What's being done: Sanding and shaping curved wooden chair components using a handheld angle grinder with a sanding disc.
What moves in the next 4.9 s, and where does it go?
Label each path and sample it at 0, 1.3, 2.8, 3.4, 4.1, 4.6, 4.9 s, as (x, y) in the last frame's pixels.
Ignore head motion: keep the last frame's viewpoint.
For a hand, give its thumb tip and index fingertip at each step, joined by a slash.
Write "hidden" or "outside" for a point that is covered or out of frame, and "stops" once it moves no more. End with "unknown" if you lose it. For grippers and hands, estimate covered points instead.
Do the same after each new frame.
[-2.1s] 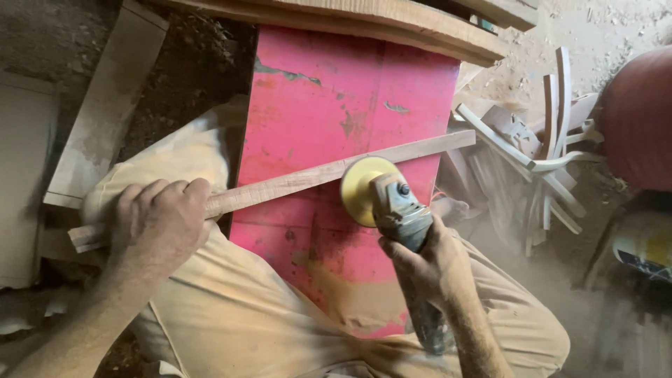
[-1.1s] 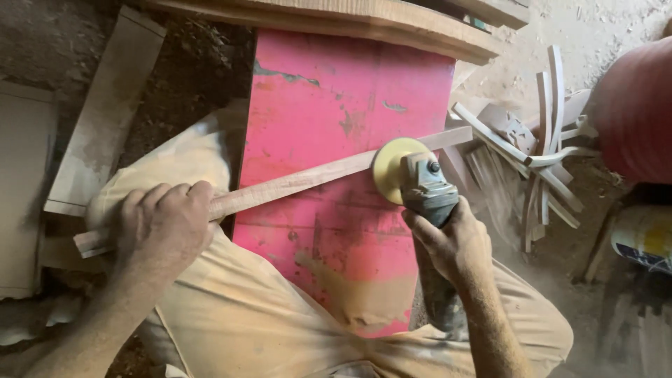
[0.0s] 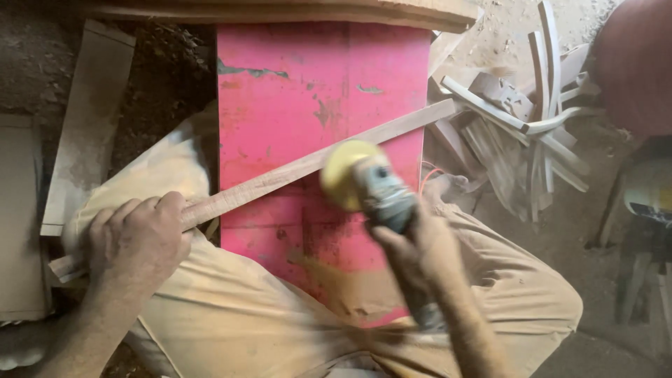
angle grinder with yellow sanding disc: (391, 208) (528, 182) (541, 287) (533, 267) (441, 216) (500, 216) (455, 210)
long, slightly curved wooden strip: (258, 186) (263, 183) (347, 146) (294, 156) (258, 147) (246, 150) (248, 147)
left hand: (181, 230)/(171, 216) (191, 230)/(179, 211) (382, 136)/(384, 139) (220, 177)/(209, 154) (223, 160)/(242, 133) (218, 166)/(238, 132) (221, 164)/(229, 132)
right hand: (372, 231)/(403, 204) (510, 178)/(514, 176) (576, 291)/(537, 264) (531, 268)/(517, 254) (421, 230)/(452, 219) (484, 214)/(496, 217) (437, 218)/(467, 204)

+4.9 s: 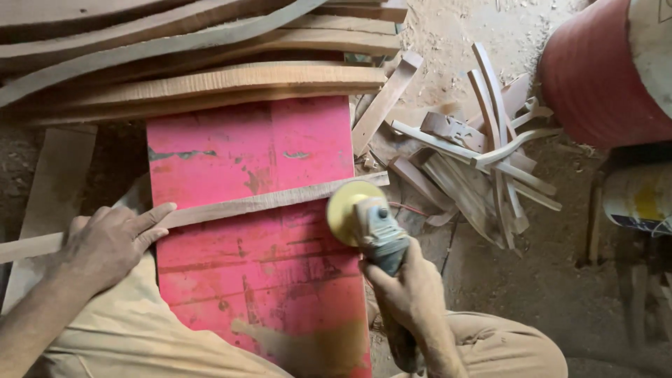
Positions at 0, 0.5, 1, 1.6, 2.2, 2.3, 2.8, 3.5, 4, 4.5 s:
angle grinder with yellow sanding disc: (385, 252) (382, 247) (393, 243) (383, 247) (401, 246) (419, 240) (421, 236) (385, 243) (387, 242) (353, 246)
left hand: (161, 238)/(168, 206) (159, 242)/(168, 208) (160, 242)/(169, 210) (160, 241)/(169, 207) (160, 242)/(167, 208) (162, 243)/(169, 209) (165, 242)/(172, 210) (153, 249)/(165, 215) stops
right hand: (367, 264)/(399, 244) (366, 264)/(391, 241) (380, 260)/(402, 239) (366, 265)/(393, 244) (386, 260)/(408, 241) (402, 248)/(419, 239) (406, 245)/(416, 235) (372, 258)/(395, 243) (369, 250)/(392, 239) (340, 264)/(371, 243)

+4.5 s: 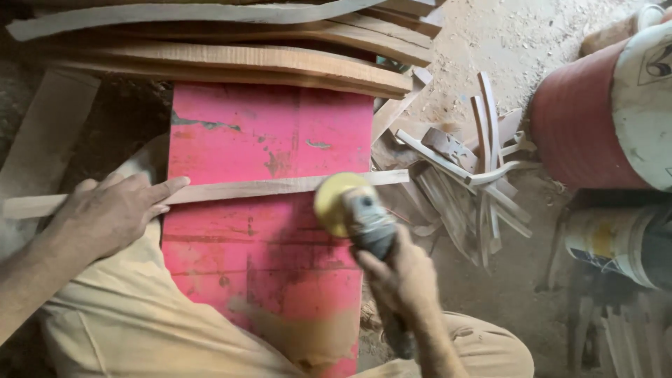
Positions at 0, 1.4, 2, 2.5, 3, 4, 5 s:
angle grinder with yellow sanding disc: (373, 236) (413, 241) (375, 240) (336, 240) (417, 233) (394, 237) (396, 237)
long, slightly curved wooden strip: (208, 192) (235, 192) (230, 192) (227, 193) (232, 197) (235, 197) (250, 192)
left hand: (163, 210)/(184, 177) (156, 216)/(179, 182) (155, 215)/(180, 181) (153, 217)/(177, 185) (158, 219)/(182, 188) (166, 228)/(185, 193) (160, 217)/(172, 193)
right hand: (359, 252)/(389, 236) (397, 246)/(415, 240) (354, 255)/(385, 241) (324, 258)/(357, 229) (401, 240)/(415, 229) (379, 254)/(406, 236) (382, 244)/(406, 235)

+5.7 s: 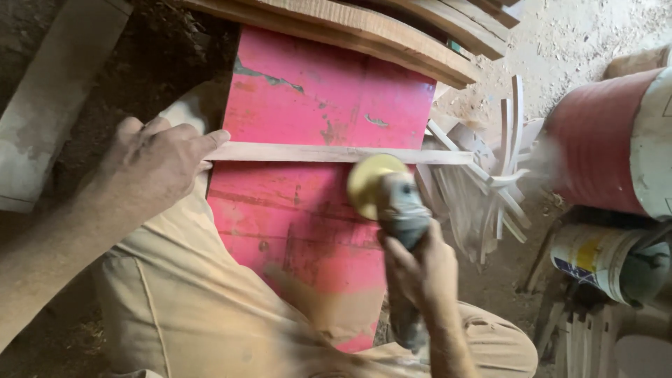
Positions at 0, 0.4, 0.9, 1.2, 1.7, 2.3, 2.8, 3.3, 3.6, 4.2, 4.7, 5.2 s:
angle grinder with yellow sanding disc: (404, 223) (410, 217) (393, 215) (444, 224) (361, 215) (435, 226) (373, 208) (287, 178) (268, 164) (279, 168) (325, 181) (354, 183)
long, slightly curved wooden strip: (294, 153) (294, 152) (296, 153) (295, 153) (297, 152) (329, 150) (277, 135) (263, 134) (253, 126) (246, 128) (255, 123) (261, 121)
left hand: (192, 157)/(221, 136) (193, 156)/(220, 133) (193, 154)/(221, 134) (196, 157)/(218, 133) (189, 162)/(199, 133) (197, 146)/(187, 123) (41, 99)/(59, 44) (51, 97)/(66, 69) (58, 95)/(74, 72) (44, 97)/(68, 72) (36, 102)/(63, 71) (24, 103)/(61, 75)
right hand: (386, 231)/(416, 224) (384, 230)/(420, 220) (369, 230)/(402, 210) (424, 227)/(443, 228) (344, 228)/(378, 205) (421, 232)/(438, 218) (358, 235)/(367, 184) (255, 215)/(287, 149) (234, 207)/(269, 147) (248, 206)/(280, 149) (297, 208)/(329, 161) (330, 205)/(361, 168)

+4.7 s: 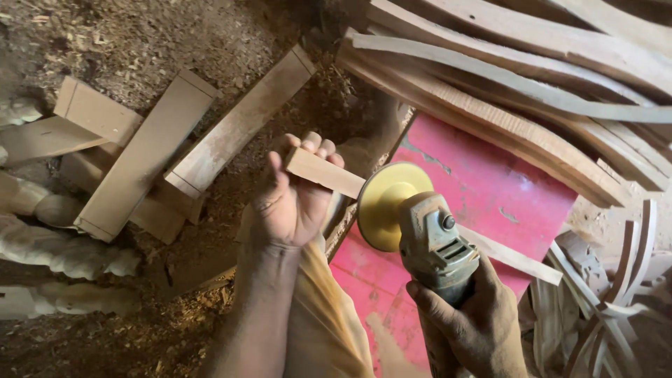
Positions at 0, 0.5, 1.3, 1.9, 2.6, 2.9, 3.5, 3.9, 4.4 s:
angle grinder with yellow sanding disc: (443, 268) (466, 276) (502, 295) (544, 324) (440, 265) (420, 255) (406, 257) (438, 276) (476, 296)
long, slightly curved wooden strip: (415, 212) (415, 208) (412, 209) (401, 206) (421, 211) (418, 211) (421, 217) (410, 208) (393, 203)
left hand: (269, 162)/(292, 144) (262, 161)/(290, 147) (258, 157)/(282, 143) (251, 153)/(276, 142) (264, 161)/(287, 143) (263, 161)/(288, 142) (270, 161)/(290, 146) (256, 163)/(279, 148) (243, 157)/(266, 146)
right hand: (413, 287)/(447, 249) (440, 291)/(473, 262) (474, 309)/(509, 297) (518, 329)/(542, 320) (417, 287)/(453, 248) (393, 283)/(425, 232) (374, 287)/(409, 231) (410, 293)/(446, 260) (450, 309)/(485, 293)

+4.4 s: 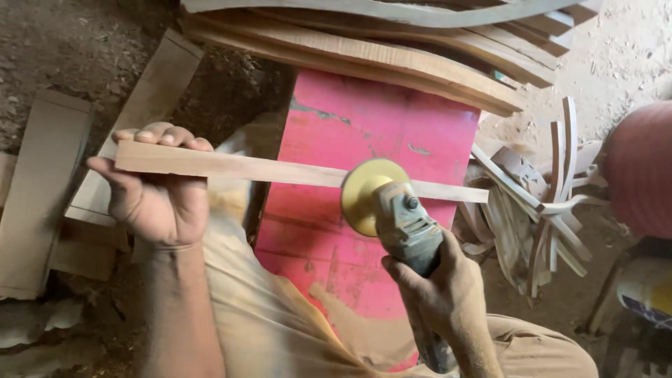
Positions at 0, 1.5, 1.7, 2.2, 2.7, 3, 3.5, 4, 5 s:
angle grinder with yellow sanding disc: (412, 242) (548, 282) (546, 276) (538, 264) (534, 262) (551, 268) (528, 255) (468, 235) (534, 259)
long, slightly curved wooden strip: (302, 174) (326, 168) (334, 171) (332, 172) (332, 172) (338, 173) (326, 168) (312, 163) (309, 163)
left hand: (104, 175)/(129, 155) (358, 193)/(367, 172) (359, 193)/(368, 173) (359, 191)/(367, 172) (357, 190)/(365, 172) (357, 190)/(365, 172) (353, 187)/(363, 168) (347, 186)/(360, 167) (306, 186)/(321, 140)
right hand: (387, 262)/(422, 236) (535, 288)/(544, 286) (535, 281)/(544, 276) (525, 274)/(542, 265) (518, 271)/(534, 261) (538, 270)/(551, 269) (517, 263)/(529, 255) (454, 254)/(482, 224) (524, 264)/(526, 260)

